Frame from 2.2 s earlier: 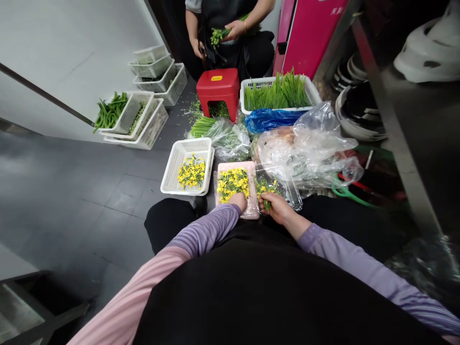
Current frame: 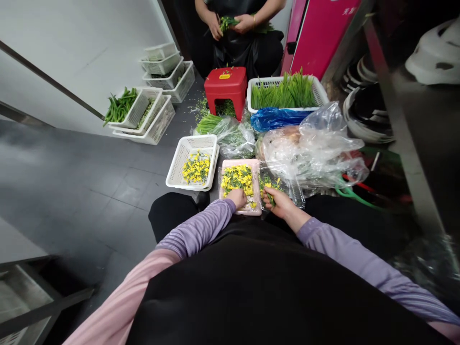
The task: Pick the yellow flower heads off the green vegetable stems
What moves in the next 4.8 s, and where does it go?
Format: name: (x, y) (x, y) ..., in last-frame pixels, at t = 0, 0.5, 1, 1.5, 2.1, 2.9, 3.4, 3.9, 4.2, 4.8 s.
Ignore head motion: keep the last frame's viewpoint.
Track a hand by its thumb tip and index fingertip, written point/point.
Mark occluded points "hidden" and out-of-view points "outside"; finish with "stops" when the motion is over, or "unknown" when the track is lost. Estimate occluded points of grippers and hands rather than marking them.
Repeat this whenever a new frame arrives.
bunch of yellow-flowered green sprigs: (269, 195) (256, 198) (257, 194) (270, 189) (264, 195) (258, 195) (264, 199) (259, 197) (260, 198) (262, 195)
left hand: (246, 198)/(244, 199) (251, 196)/(248, 196) (249, 196)/(250, 197) (245, 207)/(252, 202) (250, 198)/(248, 200) (255, 198)/(251, 200) (253, 196)/(249, 200) (253, 198)/(250, 203) stops
right hand: (263, 189)/(265, 192) (251, 195)/(253, 198) (252, 197)/(253, 194) (266, 184)/(267, 185) (258, 189)/(264, 191) (255, 195)/(256, 191) (258, 194)/(261, 193) (253, 195)/(256, 193) (254, 196)/(257, 196) (253, 194)/(256, 191)

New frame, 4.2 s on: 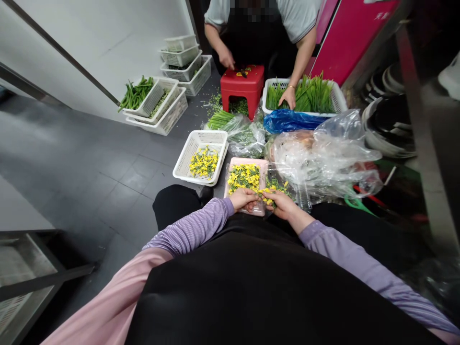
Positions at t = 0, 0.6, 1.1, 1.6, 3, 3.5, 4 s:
bunch of yellow-flowered green sprigs: (267, 197) (269, 194) (275, 192) (278, 194) (268, 201) (264, 204) (260, 208)
left hand: (262, 197)/(259, 201) (260, 196)/(258, 204) (244, 193)/(249, 196) (244, 198)/(241, 198) (249, 195)/(247, 196) (253, 209)/(249, 209) (253, 213)/(249, 216)
right hand: (262, 195)/(264, 195) (260, 192)/(263, 190) (271, 185)/(273, 186) (272, 186)/(272, 184) (257, 195)/(261, 198) unknown

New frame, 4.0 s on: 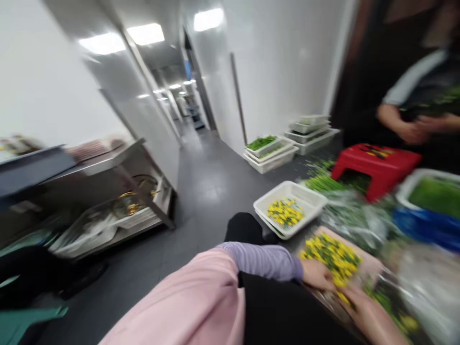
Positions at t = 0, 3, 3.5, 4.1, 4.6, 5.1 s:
bunch of yellow-flowered green sprigs: (344, 296) hidden hidden (358, 270) (403, 277) (379, 280)

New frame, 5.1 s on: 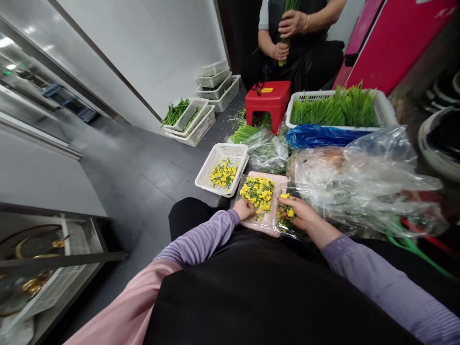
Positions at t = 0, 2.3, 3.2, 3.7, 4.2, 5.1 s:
right hand: (277, 200)/(279, 200) (276, 202)/(276, 198) (277, 202)/(282, 199) (270, 207)/(271, 202) (286, 202)/(283, 197) (278, 205)/(284, 201)

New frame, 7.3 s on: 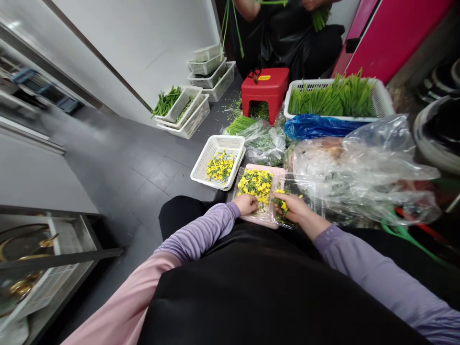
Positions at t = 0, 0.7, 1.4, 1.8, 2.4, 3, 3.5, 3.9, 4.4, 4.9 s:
bunch of yellow-flowered green sprigs: (281, 202) (281, 204) (281, 201) (276, 199) (283, 201) (281, 203) (290, 195) (288, 200) (281, 199) (282, 202)
left hand: (259, 207)/(256, 208) (260, 210)/(258, 211) (255, 203)/(249, 202) (254, 207)/(250, 211) (270, 202)/(268, 207) (267, 207)/(268, 213) (247, 195)/(243, 197) (257, 195)/(251, 192) (253, 203)/(250, 203) (263, 200)/(262, 201)
right hand: (272, 194)/(275, 194) (271, 202)/(275, 200) (271, 196)/(273, 196) (268, 204)/(268, 198) (273, 198)/(275, 196) (271, 197)/(275, 197) (282, 189)/(285, 190) (280, 196)/(280, 195) (273, 202)/(273, 195) (273, 197)/(272, 197)

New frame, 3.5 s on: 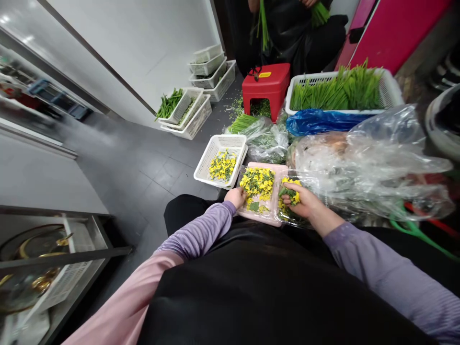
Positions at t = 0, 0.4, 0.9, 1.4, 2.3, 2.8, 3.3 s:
bunch of yellow-flowered green sprigs: (290, 193) (288, 197) (282, 197) (283, 199) (276, 200) (268, 205) (282, 198)
left hand: (248, 194)/(245, 196) (258, 193)/(252, 190) (255, 202)/(251, 201) (263, 198)/(263, 199) (257, 195)/(257, 198) (261, 206)/(259, 210) (248, 202)/(246, 201)
right hand: (282, 186)/(285, 187) (281, 193)/(280, 192) (273, 200)/(274, 193) (273, 195)/(272, 194) (268, 200)/(269, 197) (263, 211)/(262, 205) (272, 198)/(271, 194)

